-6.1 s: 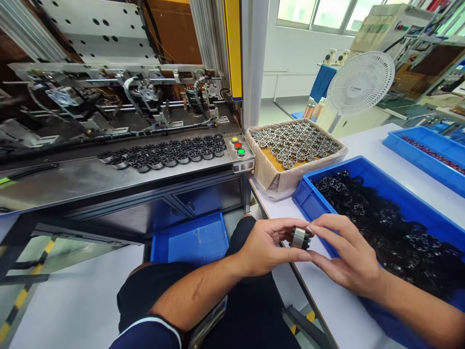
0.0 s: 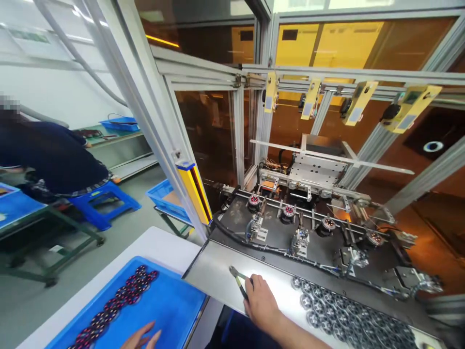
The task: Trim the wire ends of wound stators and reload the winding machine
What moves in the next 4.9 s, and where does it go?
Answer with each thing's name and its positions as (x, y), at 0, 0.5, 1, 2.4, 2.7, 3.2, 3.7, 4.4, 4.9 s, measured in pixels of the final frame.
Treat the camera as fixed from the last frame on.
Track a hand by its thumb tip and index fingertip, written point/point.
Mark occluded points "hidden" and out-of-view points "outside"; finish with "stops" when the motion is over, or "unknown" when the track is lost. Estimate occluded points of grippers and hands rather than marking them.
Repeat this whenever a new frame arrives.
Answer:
green and black wire cutters: (238, 279) (254, 261) (239, 208) (254, 221) (281, 226) (282, 224) (281, 224) (330, 235) (328, 240)
right hand: (245, 302)/(243, 281) (266, 261)/(252, 269) (233, 204)/(231, 208) (251, 224)/(250, 214) (278, 223)/(277, 222) (280, 221)/(279, 222) (281, 227)/(279, 226) (329, 237)/(328, 239) (332, 247)/(325, 244)

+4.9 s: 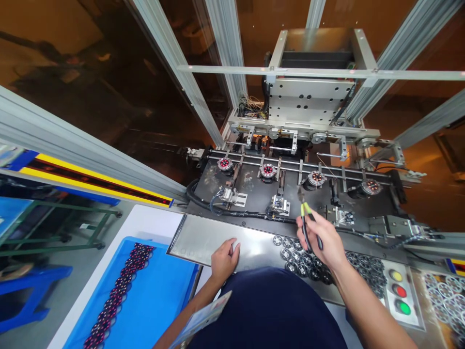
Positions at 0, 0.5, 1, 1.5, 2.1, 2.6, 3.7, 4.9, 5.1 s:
green and black wire cutters: (306, 212) (374, 215) (371, 211) (368, 235) (250, 246) (253, 244) stops
red wound stator: (268, 171) (268, 171) (268, 171) (268, 171) (268, 171) (268, 171) (266, 169) (229, 238) (229, 238)
left hand: (238, 244)/(237, 240) (238, 244)/(235, 240) (240, 244)/(235, 240) (242, 246)/(238, 242) (251, 260)/(250, 256) (210, 195)/(209, 189) unknown
right hand: (309, 221)/(303, 214) (374, 221)/(369, 216) (376, 215)/(370, 211) (367, 250)/(353, 228) (246, 276)/(250, 250) (279, 187)/(273, 179) (262, 176)/(266, 175) (388, 193)/(375, 185) (377, 194)/(369, 185)

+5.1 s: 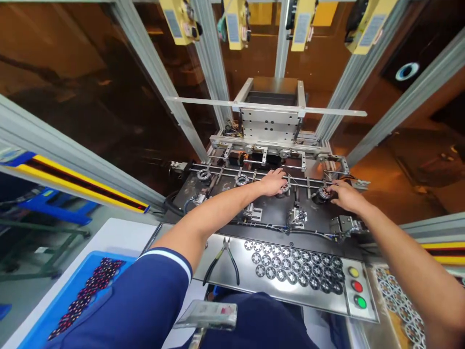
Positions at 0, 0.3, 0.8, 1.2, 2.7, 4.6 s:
red wound stator: (283, 183) (283, 185) (283, 186) (285, 184) (184, 256) (187, 261)
red wound stator: (326, 192) (325, 192) (325, 192) (325, 192) (289, 196) hidden
left hand: (280, 193)/(283, 187) (282, 192)/(284, 185) (284, 189)/(285, 182) (286, 187)/(287, 186) (185, 258)/(184, 251) (153, 308)/(167, 237)
right hand: (333, 200)/(326, 192) (330, 199)/(323, 193) (323, 196)/(324, 193) (322, 194)/(323, 191) (290, 208)/(288, 209) (245, 283)/(241, 279)

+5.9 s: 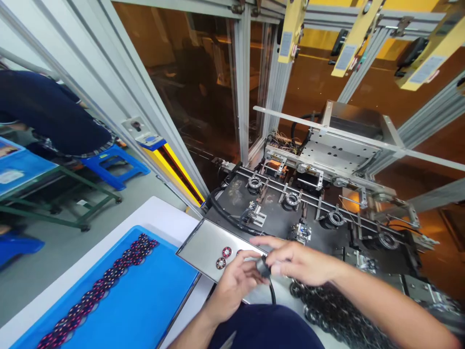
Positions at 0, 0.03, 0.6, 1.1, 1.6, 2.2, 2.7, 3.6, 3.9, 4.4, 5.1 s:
unwound black and silver stator: (263, 267) (263, 250) (253, 181) stops
unwound black and silver stator: hidden hidden hidden hidden hidden hidden hidden (302, 313) (301, 332) (306, 223) (290, 197)
left hand: (251, 273)/(254, 256) (247, 266)/(248, 249) (216, 251)/(209, 242) (217, 251)/(210, 242) (217, 251)/(211, 242) (216, 252)/(210, 242) (281, 294)/(288, 288) (299, 317)/(295, 304) (305, 342)/(309, 325) (283, 289)/(290, 278) (290, 292)/(291, 288)
right hand: (270, 264)/(269, 276) (268, 250)/(266, 260) (249, 183)/(248, 178) (249, 184)/(251, 181) (249, 185)/(251, 181) (261, 188)/(253, 184) (274, 194)/(261, 183) (311, 328)/(302, 308) (312, 337)/(305, 345) (307, 227)/(305, 236) (286, 199)/(286, 195)

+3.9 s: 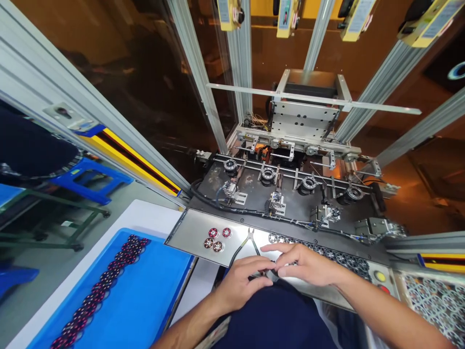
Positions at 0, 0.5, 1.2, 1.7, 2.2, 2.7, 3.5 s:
unwound black and silver stator: (271, 274) (273, 188) (266, 173) stops
unwound black and silver stator: hidden hidden hidden hidden (286, 265) (289, 273) (284, 285)
left hand: (274, 280)/(278, 268) (266, 251)/(271, 241) (274, 254)/(276, 251) (282, 268)/(290, 266) (288, 277)/(285, 270) (287, 277)/(279, 268) (281, 290)/(290, 284)
right hand: (277, 274)/(273, 282) (273, 191)/(274, 200) (262, 175)/(262, 172) (262, 176)/(263, 173) (296, 173)/(295, 172) (294, 283)/(282, 263) (290, 284)/(282, 291)

